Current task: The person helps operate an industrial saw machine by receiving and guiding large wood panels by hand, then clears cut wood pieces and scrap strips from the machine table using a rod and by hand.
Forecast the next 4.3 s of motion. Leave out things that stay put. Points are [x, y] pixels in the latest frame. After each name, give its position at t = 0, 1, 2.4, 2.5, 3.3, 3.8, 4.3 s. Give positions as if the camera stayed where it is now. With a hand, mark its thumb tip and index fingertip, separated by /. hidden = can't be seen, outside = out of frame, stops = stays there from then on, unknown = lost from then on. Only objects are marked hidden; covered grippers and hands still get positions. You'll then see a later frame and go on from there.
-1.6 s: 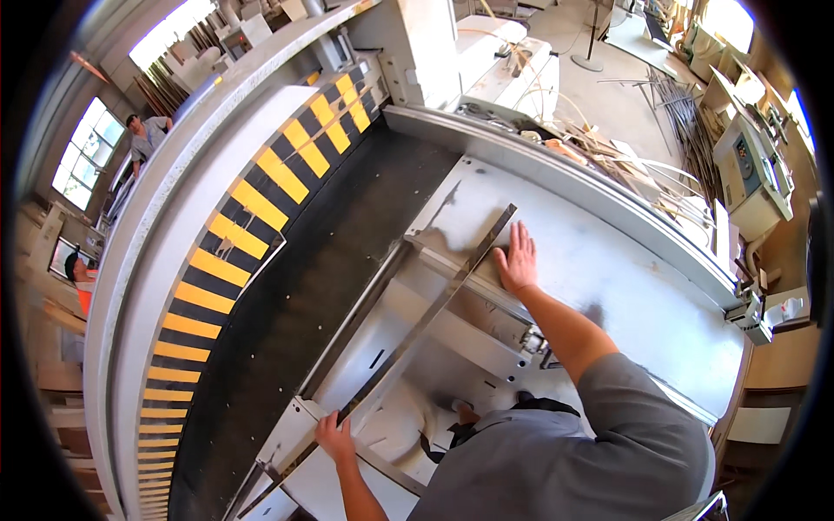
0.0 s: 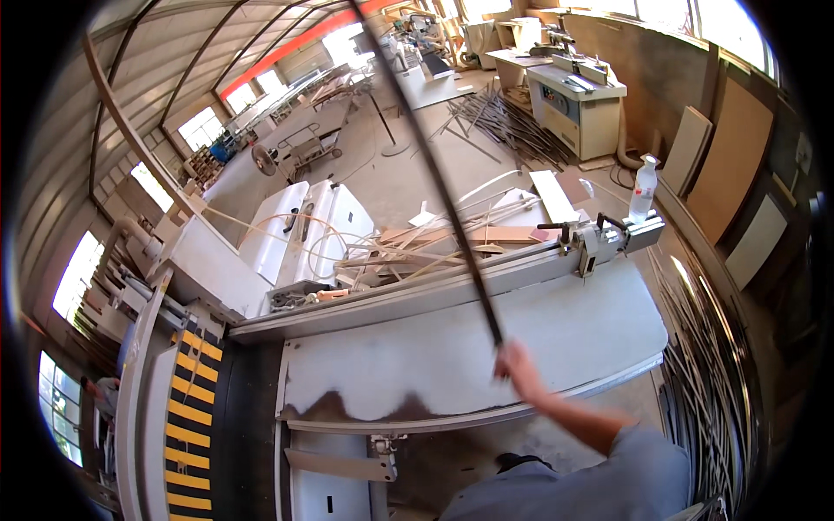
large black wood panel with gold TRX lettering: hidden hidden hidden [209, 496] outside outside outside
right hand: [497, 347]/[499, 359] [403, 376]/[399, 348] [406, 372]/[412, 351] [406, 372]/[411, 352] [410, 366]/[413, 345] unknown

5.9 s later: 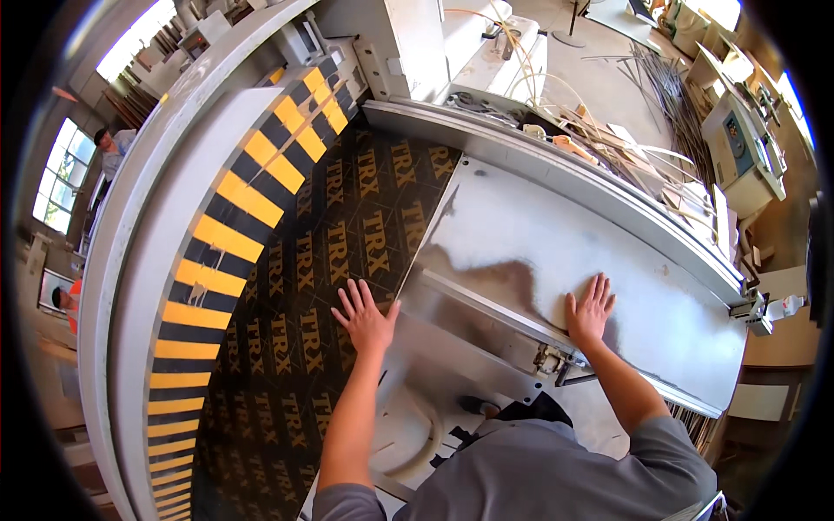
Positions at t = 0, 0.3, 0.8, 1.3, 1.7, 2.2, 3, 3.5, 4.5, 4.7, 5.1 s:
large black wood panel with gold TRX lettering: [302, 319] [295, 298] [286, 269] [286, 249] [287, 235] [290, 227] [289, 220] [284, 240] hidden hidden hidden
right hand: [572, 295]/[599, 276] [572, 300]/[600, 280] [573, 303]/[601, 281] [575, 307]/[602, 284] [576, 308]/[602, 283] [576, 308]/[603, 285] [572, 302]/[601, 281] [563, 295]/[591, 277] [677, 303]/[691, 282] [698, 317]/[712, 299] [726, 348]/[737, 333]

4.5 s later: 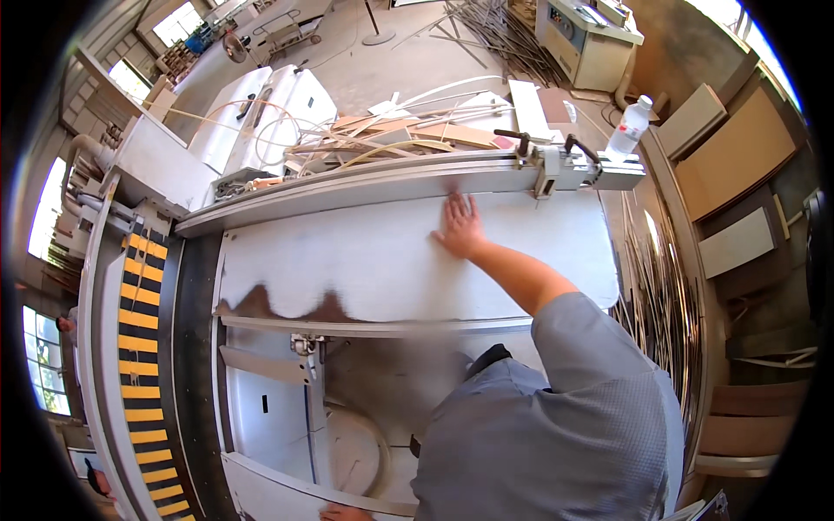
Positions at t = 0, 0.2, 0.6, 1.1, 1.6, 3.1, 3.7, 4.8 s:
left hand: [335, 502]/[321, 508] [326, 503]/[313, 509] [354, 505]/[342, 510] [449, 518]/outside [554, 517]/outside outside outside outside
right hand: [434, 232]/[449, 200] [484, 226]/[501, 196] [572, 231]/[586, 205] [660, 249]/[645, 263] [648, 257]/[641, 260] outside outside outside

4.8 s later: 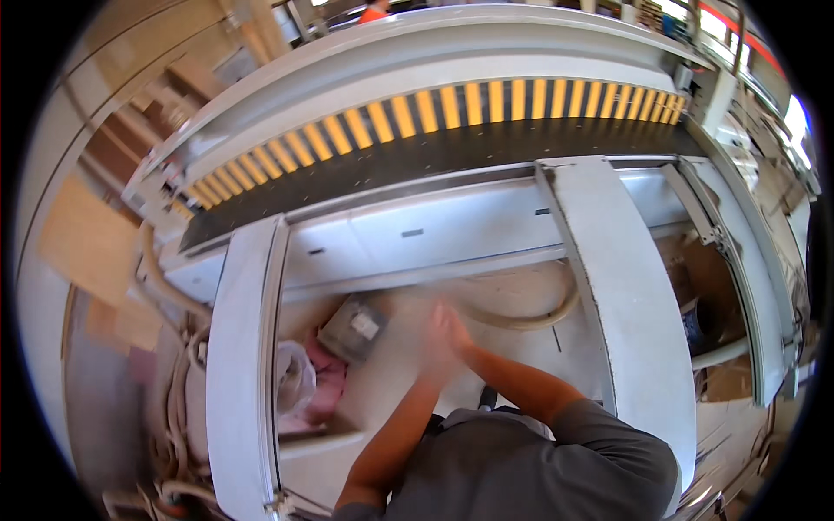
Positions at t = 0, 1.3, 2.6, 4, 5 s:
left hand: [457, 337]/[446, 312] [468, 250]/[467, 244] [440, 223]/[442, 217] [401, 238]/[405, 248] [515, 173]/[509, 158]
right hand: [455, 311]/[437, 308] [568, 252]/[587, 229] [569, 263]/[587, 229] [496, 188]/[505, 156] [616, 207]/[632, 203]

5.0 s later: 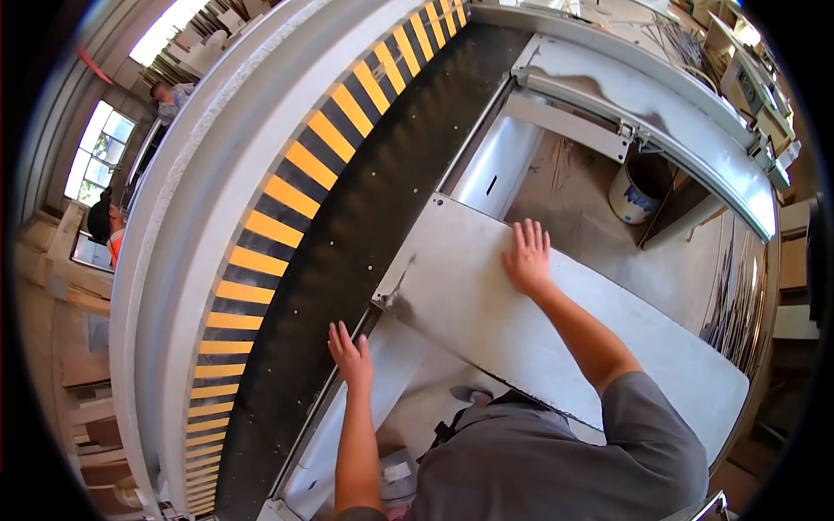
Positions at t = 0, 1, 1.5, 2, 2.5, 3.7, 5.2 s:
long thin dark offcut strip: hidden [382, 223] [413, 274] [511, 258] [650, 123] hidden hidden
left hand: [363, 337]/[340, 323] [377, 312]/[358, 301] [424, 427]/[410, 420] [432, 440]/[408, 429] [530, 372]/[493, 317] [448, 393]/[418, 383] [305, 418]/[295, 432]
right hand: [504, 253]/[519, 225] [507, 256]/[517, 228] [486, 297]/[495, 276] [472, 336]/[462, 338] [592, 252]/[625, 217] [569, 277]/[585, 249] [561, 258]/[580, 249]

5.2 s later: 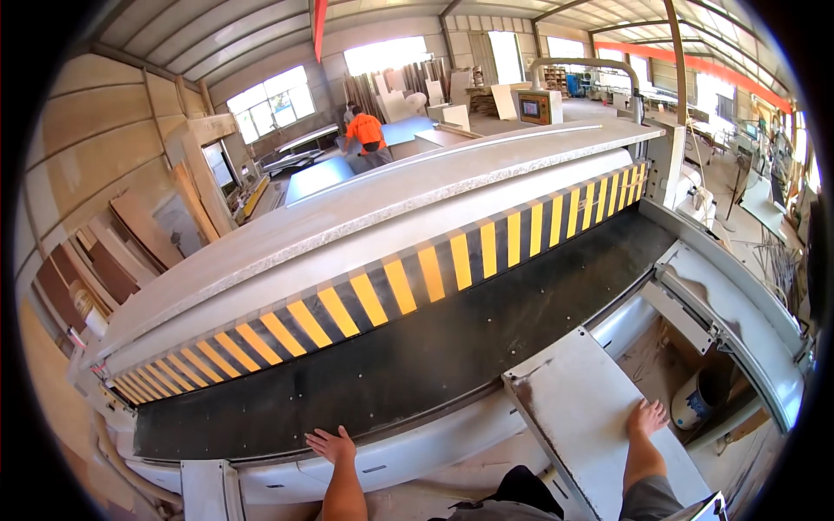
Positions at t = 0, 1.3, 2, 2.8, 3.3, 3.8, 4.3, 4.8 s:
left hand: [341, 428]/[315, 431] [361, 432]/[314, 429] unknown
right hand: [646, 400]/[659, 400] [646, 400]/[656, 401] [646, 400]/[656, 402] [646, 402]/[657, 404] [646, 405]/[657, 407] [610, 357]/[623, 354] [604, 356]/[617, 357] [604, 355]/[617, 357]

